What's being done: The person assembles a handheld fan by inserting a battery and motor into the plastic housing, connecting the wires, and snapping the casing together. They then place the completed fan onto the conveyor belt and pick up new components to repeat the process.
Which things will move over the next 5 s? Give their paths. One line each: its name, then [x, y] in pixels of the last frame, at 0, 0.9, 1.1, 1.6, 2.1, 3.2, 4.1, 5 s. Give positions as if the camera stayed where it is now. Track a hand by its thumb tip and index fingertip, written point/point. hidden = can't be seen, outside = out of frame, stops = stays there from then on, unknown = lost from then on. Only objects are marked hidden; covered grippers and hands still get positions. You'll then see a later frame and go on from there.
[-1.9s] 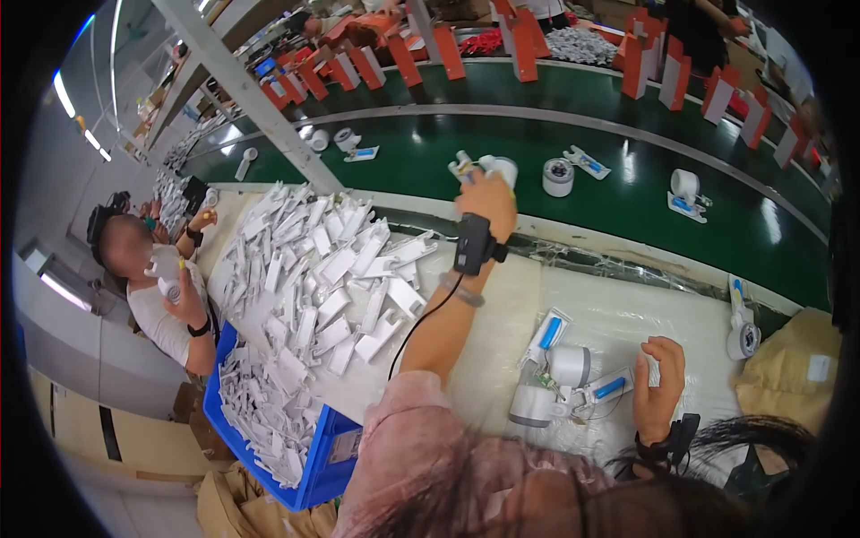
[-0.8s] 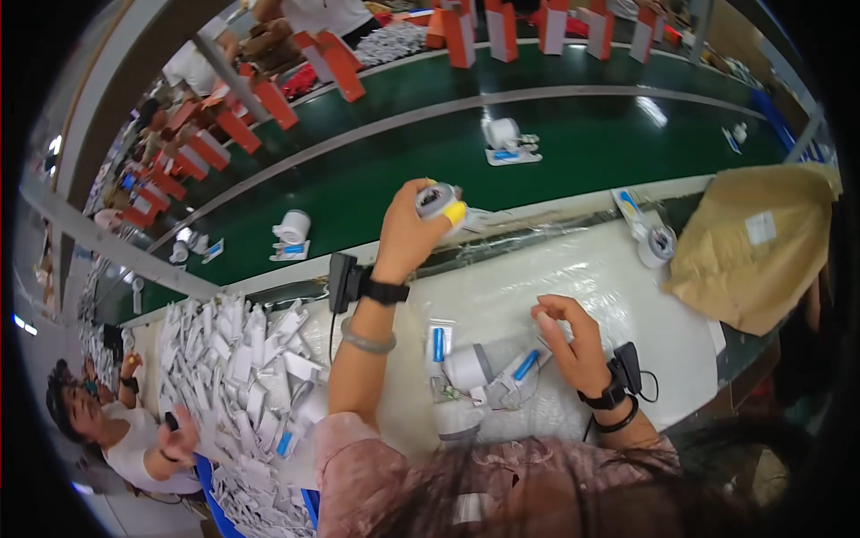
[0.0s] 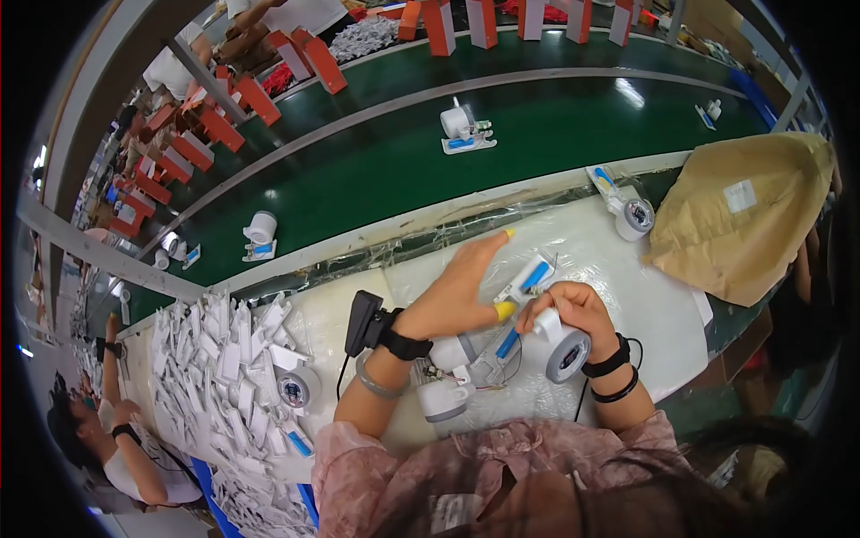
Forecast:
white handheld fan assembly with blue battery: [551, 323] [506, 286] [505, 294] [520, 283] [525, 282] [532, 285] [537, 282] [339, 206]
white handheld fan assembly with blue battery: [462, 130] [462, 130] [462, 130] [462, 130] [462, 130] [462, 130] [462, 130] [349, 159]
left hand: [497, 303]/[509, 235] [516, 316]/[523, 275] [512, 319]/[519, 271] [521, 281]/[533, 272] [513, 304]/[525, 271] [529, 316]/[536, 275] [531, 295]/[533, 284] [373, 177]/[358, 155]
right hand: [561, 296]/[535, 306] [547, 341]/[550, 358] [533, 330]/[532, 332] [559, 289]/[563, 274] [544, 300]/[549, 291] [544, 300]/[549, 291] [541, 305]/[545, 295] [529, 301]/[527, 291]

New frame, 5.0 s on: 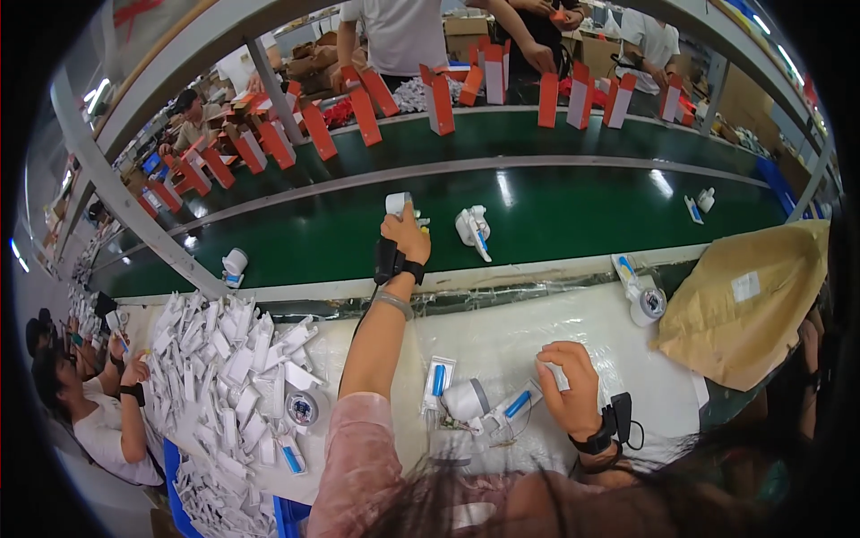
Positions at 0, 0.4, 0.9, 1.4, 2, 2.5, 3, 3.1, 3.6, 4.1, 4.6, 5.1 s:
white handheld fan assembly with blue battery: [400, 207] [402, 218] [533, 282] [559, 355] [557, 321] [548, 340] [561, 319] [561, 318] [579, 325] [583, 329] stops
left hand: [418, 230]/[408, 205] [397, 221]/[393, 214] [502, 299]/[516, 275] [552, 369]/[566, 316] [550, 349]/[560, 319] [543, 355]/[563, 335] [548, 337]/[560, 323] [547, 338]/[558, 321] [552, 354]/[564, 328] [554, 361]/[570, 333] [557, 362]/[572, 335] [569, 366]/[573, 330]
right hand: [544, 367]/[545, 358] [539, 367]/[537, 357] [543, 372]/[551, 347] [546, 376]/[547, 353] [576, 353]/[562, 342] [555, 399]/[529, 390] [576, 349]/[582, 341] [574, 351]/[581, 339] [574, 358]/[578, 351] stops

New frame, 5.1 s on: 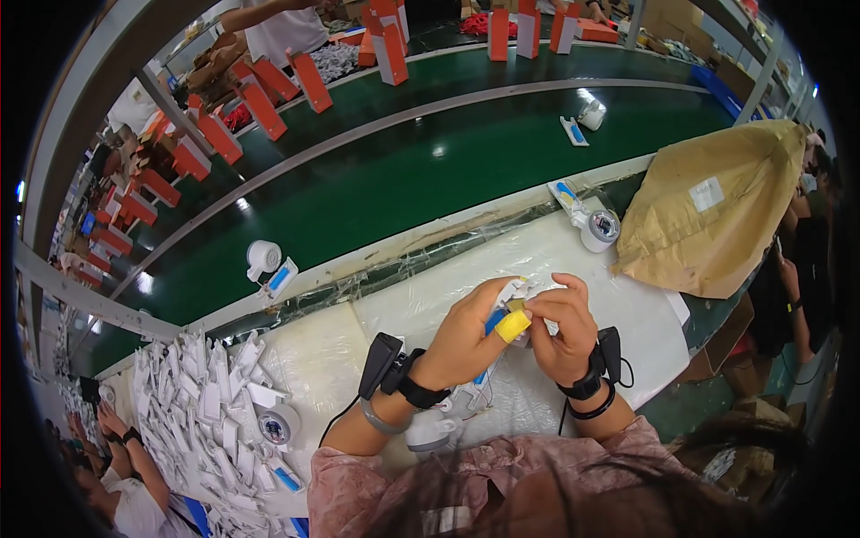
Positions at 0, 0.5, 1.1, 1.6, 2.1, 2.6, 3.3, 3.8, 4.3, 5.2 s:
white handheld fan assembly with blue battery: [507, 305] [509, 309] [404, 269] [212, 278] stops
white handheld fan assembly with blue battery: [454, 408] [454, 408] [454, 408] [454, 408] [456, 408] [477, 346] [502, 352] [473, 351] [468, 342] [448, 332]
left hand: [521, 323]/[517, 281] [515, 320]/[517, 285] [387, 232]/[417, 234] [393, 236]/[396, 213] [420, 328]/[428, 319] [447, 348]/[458, 325] [519, 381]/[502, 337] [487, 375]/[484, 326] [481, 357]/[467, 305] [432, 324]/[443, 298]
right hand: [529, 310]/[529, 308] [528, 315]/[529, 312] [507, 317]/[506, 303] [487, 347]/[482, 334] [474, 439]/[471, 421] [518, 308]/[503, 311] [528, 294]/[509, 285] [490, 338]/[475, 310] [496, 331]/[499, 315] [494, 326]/[495, 317]

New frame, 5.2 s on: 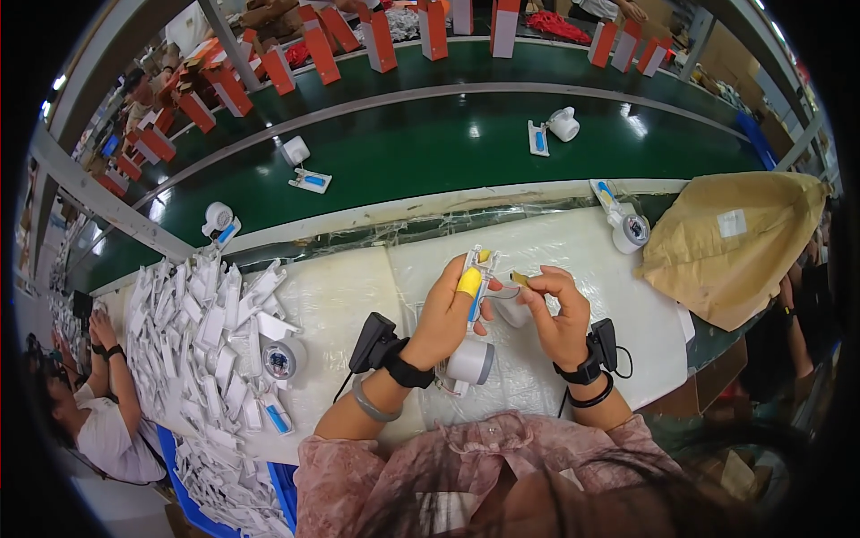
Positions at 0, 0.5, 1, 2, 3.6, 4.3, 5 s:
white handheld fan assembly with blue battery: [486, 289] [493, 295] [495, 300] stops
left hand: [472, 278]/[485, 257] [491, 301]/[497, 273] [497, 315]/[504, 283] [490, 323]/[501, 281] [498, 325]/[510, 290] [509, 316]/[514, 289] [510, 315]/[515, 289]
right hand: [528, 293]/[532, 285] [529, 299]/[536, 293] [520, 308]/[527, 300] [522, 313]/[525, 305] stops

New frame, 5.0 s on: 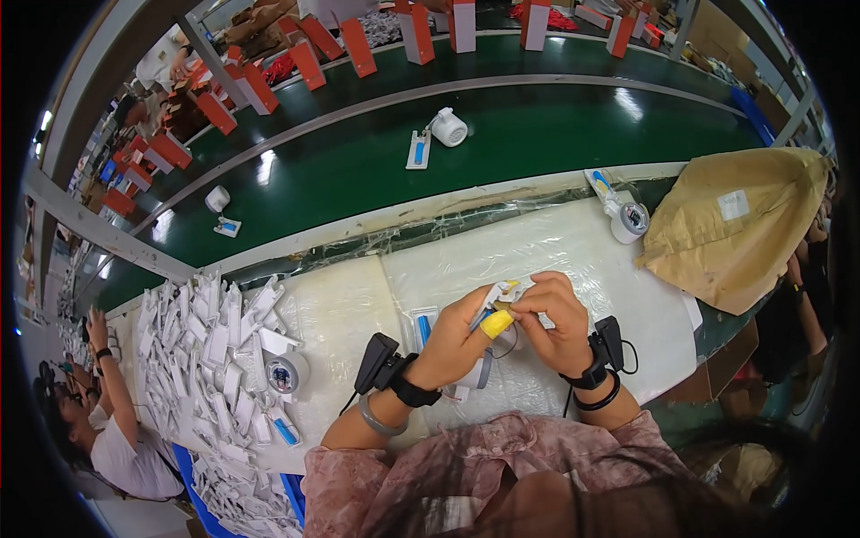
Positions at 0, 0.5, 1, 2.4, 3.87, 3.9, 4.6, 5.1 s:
white handheld fan assembly with blue battery: [494, 307] [502, 304] [509, 313] [377, 254] [232, 197] stops
white handheld fan assembly with blue battery: [441, 134] [441, 134] [441, 134] [441, 134] [357, 156] [360, 153] [480, 233] [517, 311]
left hand: [505, 318]/[509, 290] [495, 310]/[506, 298] [441, 274]/[492, 280] [322, 206]/[366, 218] [366, 183]/[355, 180] [367, 182]/[356, 180] [462, 219]/[464, 219] [471, 327]/[483, 299]
right hand: [518, 314]/[517, 309] [513, 316]/[515, 311] [521, 299]/[518, 272] [521, 279]/[495, 276] [503, 299]/[488, 306] [502, 299]/[488, 306] [522, 285]/[531, 256] [513, 309]/[513, 280]

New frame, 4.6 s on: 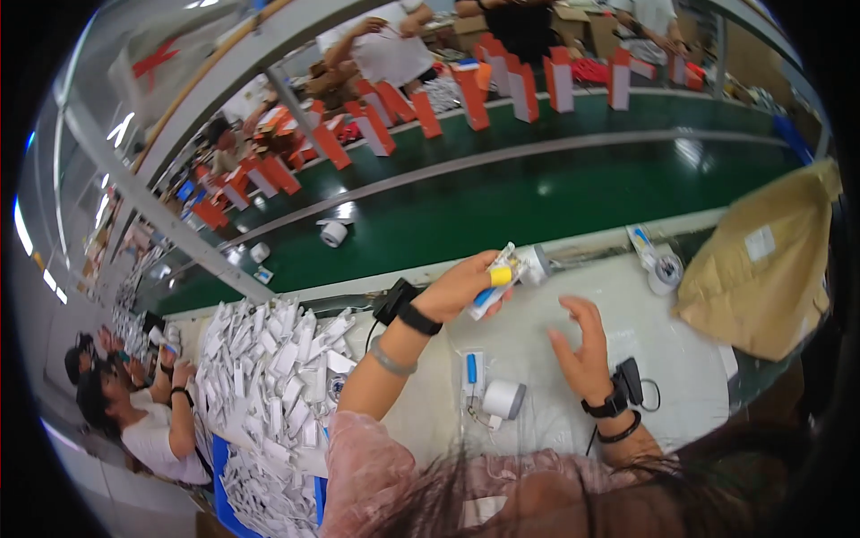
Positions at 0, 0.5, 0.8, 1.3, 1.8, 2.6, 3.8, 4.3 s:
white handheld fan assembly with blue battery: [511, 274] [533, 336] [518, 320] [512, 341] [514, 336] [519, 336] [527, 337] [528, 339]
left hand: [509, 269]/[513, 271] [509, 361]/[523, 339] [508, 340]/[514, 317] [514, 357]/[522, 332] [519, 335]/[526, 334] [525, 354]/[534, 329] [525, 354]/[538, 335] [531, 363]/[537, 335]
right hand: [557, 328]/[565, 302] [549, 349]/[550, 323] [534, 372]/[529, 348] [526, 383]/[531, 374] [551, 343]/[557, 333] [550, 347]/[550, 340] stops

